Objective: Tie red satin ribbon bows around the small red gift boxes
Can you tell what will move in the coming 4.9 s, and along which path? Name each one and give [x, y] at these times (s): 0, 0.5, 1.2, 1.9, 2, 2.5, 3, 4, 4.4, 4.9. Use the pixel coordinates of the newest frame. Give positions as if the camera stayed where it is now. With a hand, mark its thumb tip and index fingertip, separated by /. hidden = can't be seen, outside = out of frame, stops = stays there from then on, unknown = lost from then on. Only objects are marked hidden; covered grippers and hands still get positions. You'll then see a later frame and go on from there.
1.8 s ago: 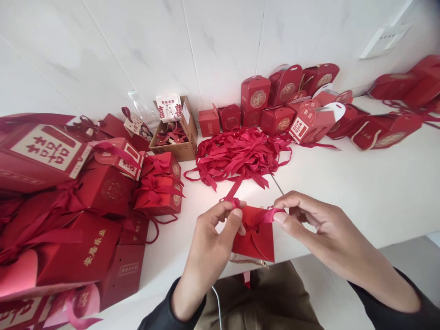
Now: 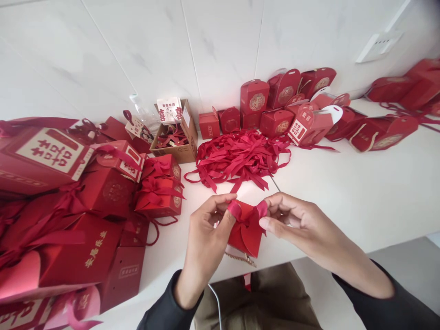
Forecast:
small red gift box with gold chain handle: [245, 230] [241, 227] [243, 231] [248, 244] [249, 243] [256, 252] [253, 250] [252, 250] [254, 250] [254, 247]
red satin ribbon: [244, 219] [242, 218] [241, 212] [244, 226] [244, 227] [251, 225] [247, 225] [246, 235] [248, 230] [248, 241]
left hand: [238, 204]/[237, 197] [226, 201]/[230, 196] [239, 209]/[241, 200] [236, 212]/[240, 226] [237, 212]/[241, 227] [255, 226]/[264, 232] [249, 218]/[247, 245] [253, 232]/[245, 232] [241, 239]/[249, 225] [238, 242]/[251, 236]
right hand: [259, 216]/[261, 218] [267, 203]/[265, 197] [249, 204]/[244, 207] [274, 208]/[269, 206] [276, 211]/[272, 214] [254, 229]/[257, 234] [255, 223]/[242, 205] [255, 240]/[252, 235] [255, 230]/[249, 226] [252, 230]/[247, 235]

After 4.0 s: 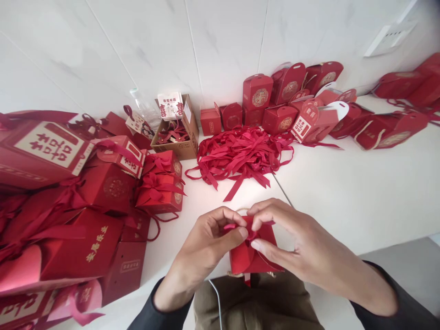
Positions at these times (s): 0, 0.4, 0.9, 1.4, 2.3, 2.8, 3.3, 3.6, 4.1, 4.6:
red satin ribbon: [247, 232] [249, 227] [249, 238] [254, 236] [254, 239] [252, 242] [252, 241] [252, 239] [254, 241] [250, 241]
left hand: [255, 229]/[246, 229] [241, 235]/[250, 222] [239, 239]/[252, 233] [232, 243]/[244, 245] [231, 248]/[233, 262] [226, 259]/[228, 278] [246, 265]/[242, 278] [238, 262]/[239, 282] [234, 251]/[238, 254] [245, 215]/[247, 216]
right hand: [257, 237]/[253, 232] [256, 227]/[250, 223] [254, 227]/[248, 232] [267, 223]/[266, 233] [268, 222]/[268, 230] [271, 215]/[271, 223] [264, 210]/[263, 222] [260, 206]/[261, 218] [260, 199]/[259, 208] [262, 256]/[268, 265]

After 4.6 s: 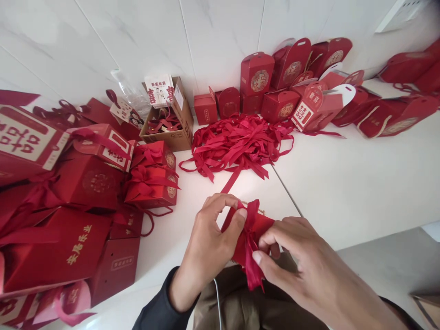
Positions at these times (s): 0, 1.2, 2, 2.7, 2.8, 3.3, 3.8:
left hand: [242, 209]/[244, 211] [223, 255]/[233, 267] [232, 263]/[245, 265] [246, 257]/[232, 245] [250, 257]/[227, 237] [244, 261]/[231, 243] [256, 260]/[238, 239]
right hand: [260, 252]/[266, 261] [256, 209]/[256, 218] [263, 211]/[261, 213] [260, 252]/[259, 263] [262, 252]/[260, 264] [268, 255]/[261, 254] [266, 258]/[266, 266]

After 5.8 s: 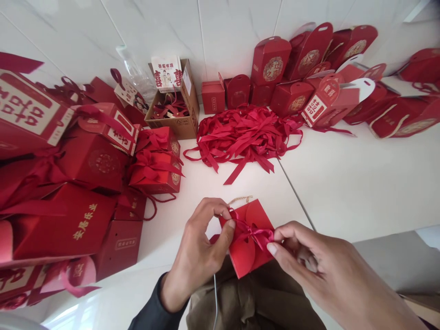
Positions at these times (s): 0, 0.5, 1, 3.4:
small red gift box with gold chain handle: [249, 238] [251, 239] [251, 238] [146, 220]
red satin ribbon: [251, 234] [252, 232] [250, 230] [138, 218]
left hand: [228, 220]/[230, 222] [227, 225]/[230, 221] [219, 226]/[223, 228] [173, 244]/[172, 225]
right hand: [272, 243]/[277, 251] [279, 237]/[274, 227] [281, 230]/[279, 234] unknown

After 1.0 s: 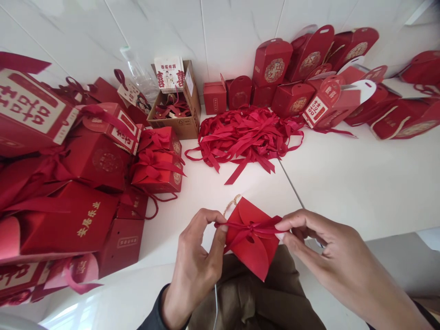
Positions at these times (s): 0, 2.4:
small red gift box with gold chain handle: [252, 237] [148, 219]
red satin ribbon: [251, 229] [140, 216]
left hand: [220, 225]/[224, 227] [174, 242]/[174, 224]

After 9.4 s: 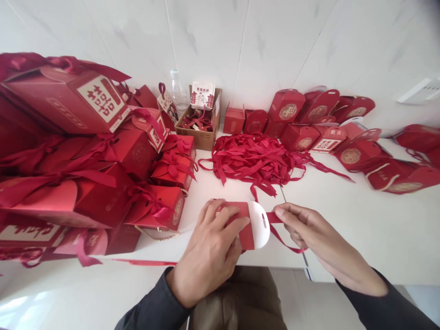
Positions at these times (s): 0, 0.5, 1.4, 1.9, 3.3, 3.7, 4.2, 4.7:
red gift box with white label and white-lined flaps: [241, 226] [242, 226] [244, 228] [247, 228] [244, 226] [239, 228] [232, 228] [230, 230]
red satin ribbon: [276, 225] [276, 235] [272, 239] [273, 241] [262, 195] [251, 210] [246, 200] [222, 227]
left hand: [233, 234]/[251, 223] [241, 225]/[256, 222] [251, 222]/[262, 216] [249, 219]/[262, 213] [244, 208]/[248, 216] [235, 209]/[240, 214] [212, 226]/[209, 212] [216, 231]/[211, 215]
right hand: [275, 208]/[273, 223] [273, 212]/[292, 231] [266, 211]/[279, 227] [263, 208]/[264, 223] [271, 206]/[260, 197] [251, 216]/[250, 218] [237, 215]/[237, 227] [228, 220]/[231, 234]

